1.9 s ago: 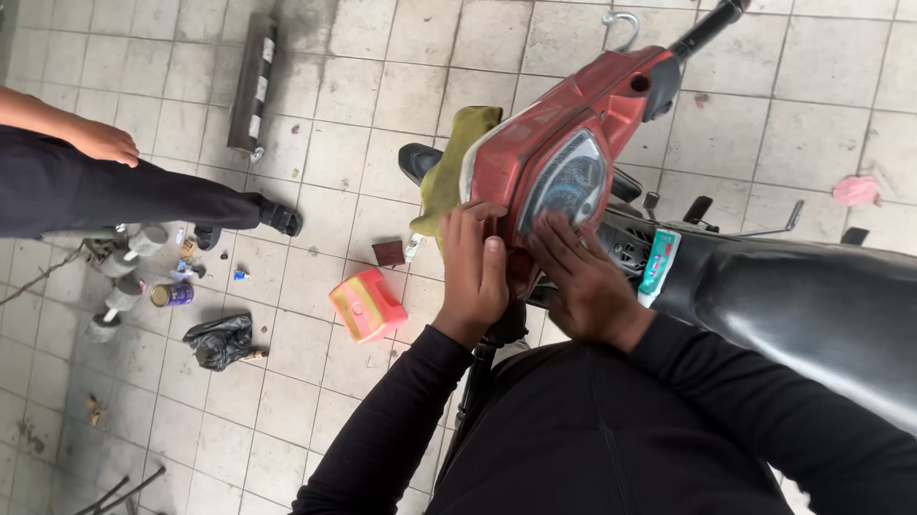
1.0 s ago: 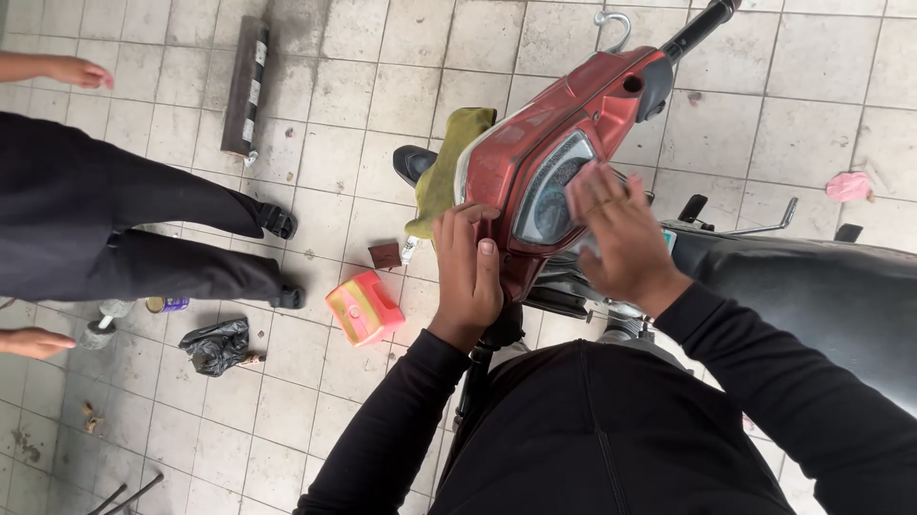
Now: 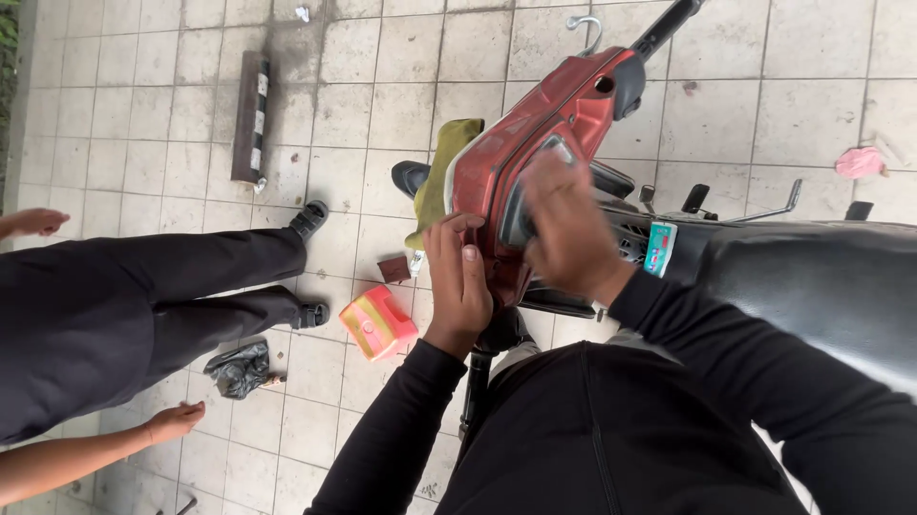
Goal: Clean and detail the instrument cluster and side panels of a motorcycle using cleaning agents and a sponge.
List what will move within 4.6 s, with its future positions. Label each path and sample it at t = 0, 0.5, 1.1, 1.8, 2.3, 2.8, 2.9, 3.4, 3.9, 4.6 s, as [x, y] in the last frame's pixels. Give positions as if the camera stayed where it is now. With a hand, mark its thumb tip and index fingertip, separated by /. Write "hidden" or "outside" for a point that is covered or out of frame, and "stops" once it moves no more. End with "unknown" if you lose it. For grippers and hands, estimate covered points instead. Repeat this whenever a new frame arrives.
small pink cloth: [542, 175] [535, 213] [558, 208] [545, 225] [557, 228] [559, 222] [539, 211] [548, 242] [556, 255] [559, 284]
left hand: [472, 245]/[478, 219] [474, 245]/[481, 218] [475, 244]/[479, 215] [484, 243]/[489, 215] [475, 243]/[482, 215] [476, 246]/[482, 216] [475, 245]/[481, 216] [532, 258]/[509, 236] [528, 258]/[520, 255] [527, 293]/[544, 278]
right hand: [535, 237]/[527, 170] [542, 278]/[527, 211] [572, 266]/[558, 201] [568, 274]/[542, 217] [586, 279]/[555, 228] [593, 268]/[564, 220] [561, 266]/[535, 201] [584, 265]/[556, 230] [575, 281]/[575, 227] [576, 286]/[568, 274]

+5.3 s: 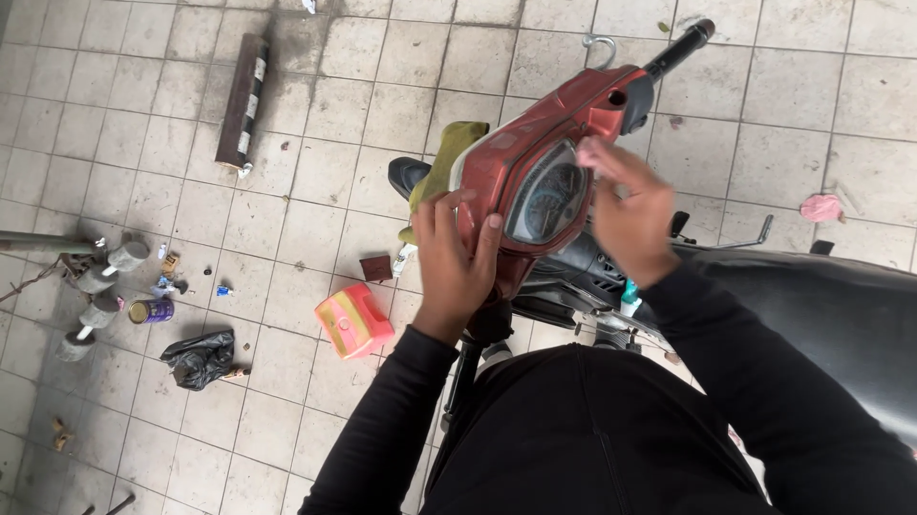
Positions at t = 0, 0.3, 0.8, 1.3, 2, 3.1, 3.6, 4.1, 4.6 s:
small pink cloth: [589, 152] [541, 199] [575, 180] [564, 172] [550, 199] [572, 229] [568, 204] [556, 174] [529, 245]
right hand: [594, 177]/[576, 160] [544, 250]/[534, 210] [561, 230]/[554, 187] [542, 231]/[540, 180] [554, 257]/[530, 216] [587, 267]/[568, 222] [587, 237]/[572, 184] [566, 212]/[559, 154] [557, 266]/[530, 222]

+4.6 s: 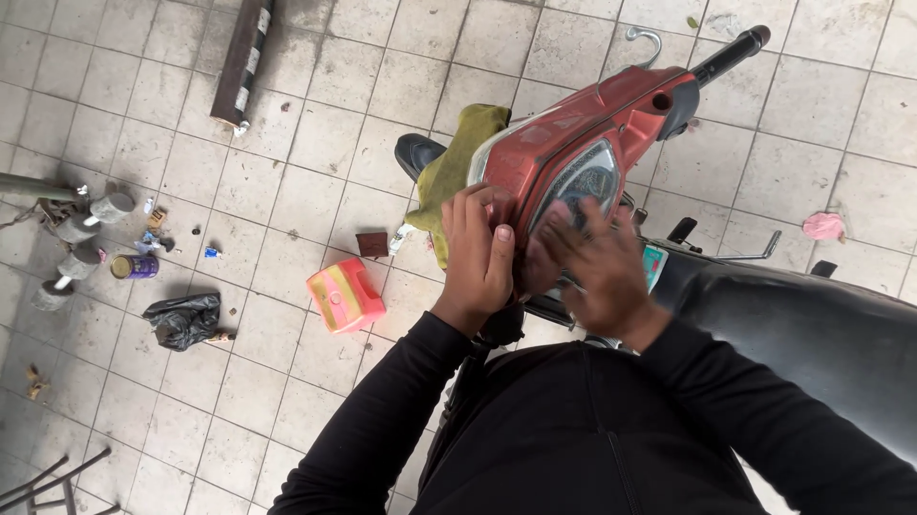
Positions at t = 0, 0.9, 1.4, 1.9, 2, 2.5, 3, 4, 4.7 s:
small pink cloth: [546, 246] [577, 242] [585, 204] [574, 180] [550, 220] [557, 240] [554, 227] [566, 214] [585, 246]
right hand: [574, 270]/[550, 222] [607, 267]/[577, 223] [604, 241]/[594, 185] [584, 221]/[584, 159] [572, 257]/[568, 194] [579, 263]/[562, 216] [558, 255]/[545, 212] [585, 242]/[574, 191] [602, 266]/[587, 241]

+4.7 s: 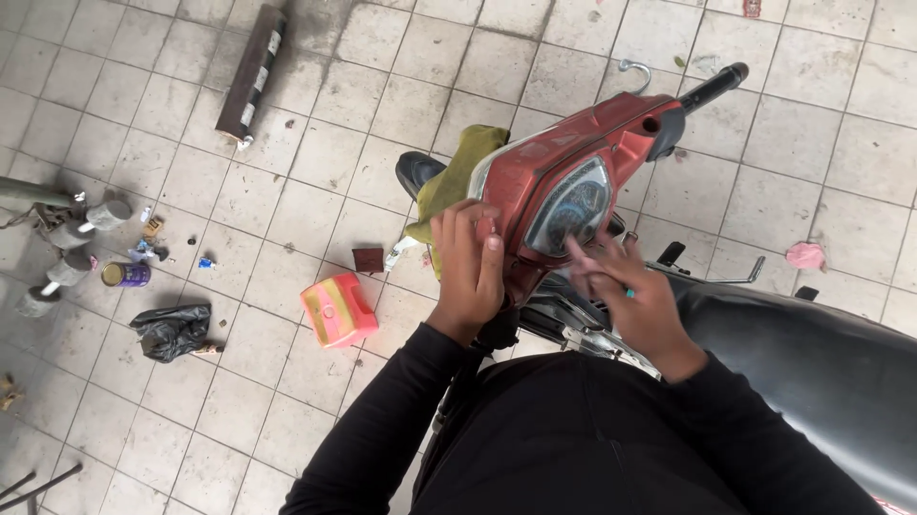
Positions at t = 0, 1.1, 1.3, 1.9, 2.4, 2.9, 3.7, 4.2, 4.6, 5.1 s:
small pink cloth: [579, 259] [624, 297] [604, 305] [594, 310] [588, 308] [629, 192] [601, 206] [594, 206] [581, 207] [596, 197]
left hand: [496, 238]/[493, 210] [614, 316]/[607, 309] [610, 304]/[611, 302] [591, 313]/[603, 293] [585, 326]/[582, 305] [522, 243]/[492, 210] [504, 237]/[494, 207] stops
right hand: [595, 278]/[581, 254] [620, 305]/[610, 297] [610, 315]/[611, 299] [623, 307]/[615, 251] [597, 319]/[588, 310] [638, 208]/[634, 179] [551, 263]/[578, 200] [558, 265]/[576, 210] [561, 270]/[564, 213] [547, 255]/[570, 191]

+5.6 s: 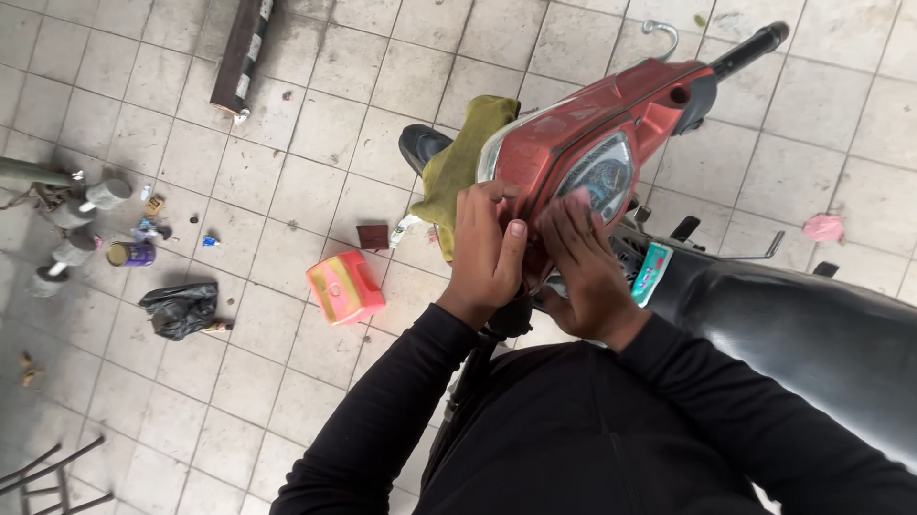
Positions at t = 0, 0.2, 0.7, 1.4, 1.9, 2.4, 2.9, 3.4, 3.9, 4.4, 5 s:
small pink cloth: [570, 210] [617, 188] [613, 170] [608, 182] [601, 184] [571, 201] [558, 223] [591, 224] [602, 194] [602, 178] [561, 198]
right hand: [541, 281]/[546, 215] [589, 248]/[607, 181] [575, 225]/[599, 157] [610, 230]/[614, 168] [562, 243]/[583, 176] [556, 258]/[557, 190] [556, 275]/[557, 211] [590, 268]/[587, 210] [597, 241]/[610, 181] [592, 222]/[613, 162] [560, 251]/[565, 188]

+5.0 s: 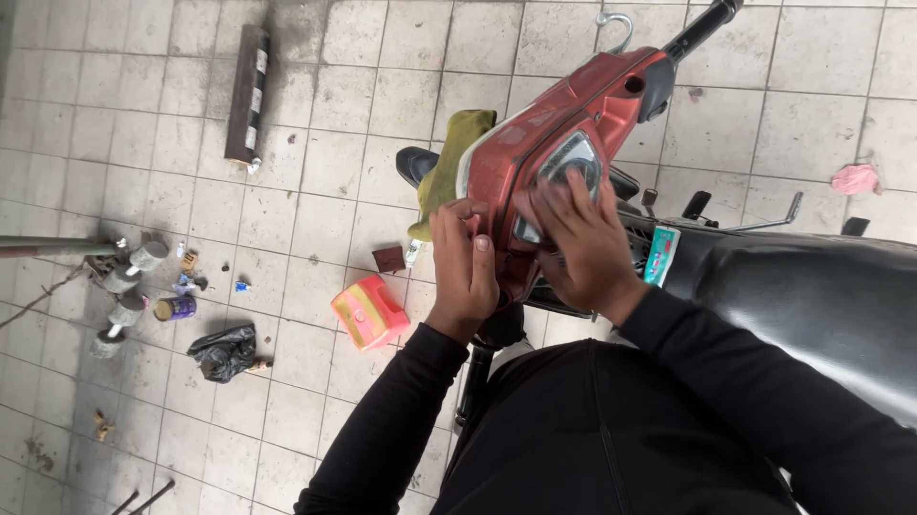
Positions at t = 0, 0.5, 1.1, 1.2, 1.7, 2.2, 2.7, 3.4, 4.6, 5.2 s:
small pink cloth: [533, 205] [540, 222] [576, 282] [576, 285] [587, 293] [574, 301] [562, 271] [589, 191] [587, 166] [532, 215]
left hand: [484, 234]/[481, 205] [473, 237]/[474, 208] [557, 285]/[551, 243] [562, 289]/[562, 260] [571, 296]/[586, 277] [568, 318]/[570, 296] [558, 283]/[531, 240] [473, 231]/[480, 207] stops
right hand: [541, 257]/[535, 194] [540, 254]/[534, 215] [606, 271]/[580, 256] [606, 273]/[582, 261] [609, 292]/[605, 287] [584, 313]/[556, 277] [588, 274]/[559, 262] [573, 257]/[583, 195] [576, 233]/[578, 160] [535, 286]/[518, 217]

